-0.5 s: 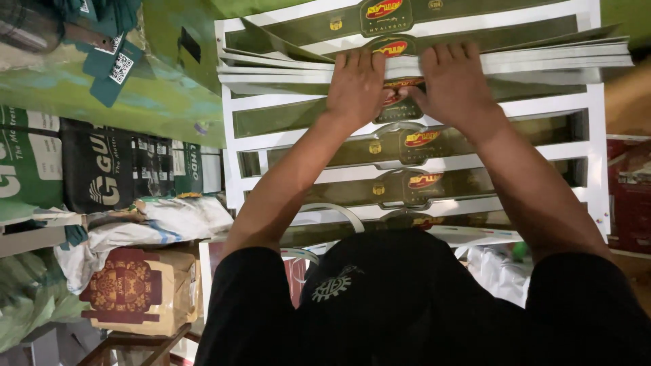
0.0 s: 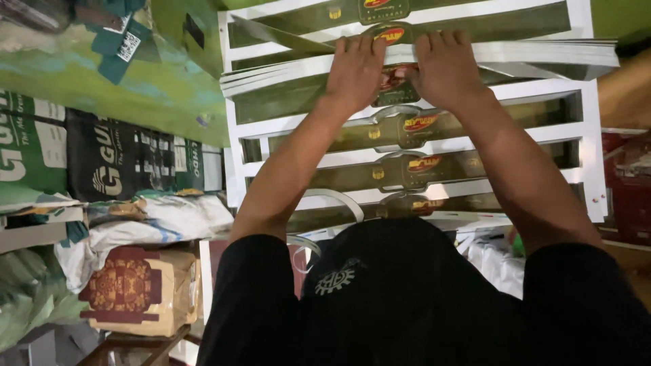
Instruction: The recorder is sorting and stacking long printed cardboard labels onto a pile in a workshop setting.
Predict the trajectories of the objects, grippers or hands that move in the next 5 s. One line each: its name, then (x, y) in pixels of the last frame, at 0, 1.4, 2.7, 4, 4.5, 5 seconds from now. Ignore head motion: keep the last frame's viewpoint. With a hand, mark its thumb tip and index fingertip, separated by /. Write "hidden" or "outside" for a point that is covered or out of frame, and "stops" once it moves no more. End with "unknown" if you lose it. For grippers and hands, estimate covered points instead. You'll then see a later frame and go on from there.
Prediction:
bundle of long green printed cardboard labels: (399, 65) (394, 76) outside outside outside outside
left hand: (377, 78)/(376, 47) (307, 96)/(280, 80) outside outside outside outside
right hand: (402, 73)/(424, 51) (486, 101)/(521, 78) outside outside outside outside

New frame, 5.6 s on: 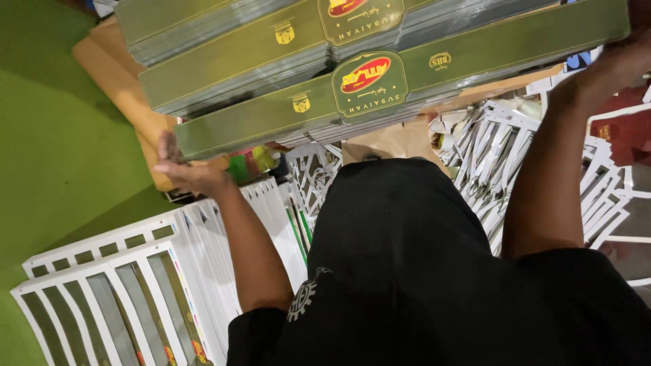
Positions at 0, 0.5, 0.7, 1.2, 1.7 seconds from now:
left hand: (157, 168)/(166, 134) (155, 157)/(172, 115) (159, 161)/(173, 123) (166, 160)/(180, 127) (178, 167)/(183, 147)
right hand: outside (640, 20)/outside (644, 20)/outside (628, 15)/(607, 4) (642, 35)/(607, 9)

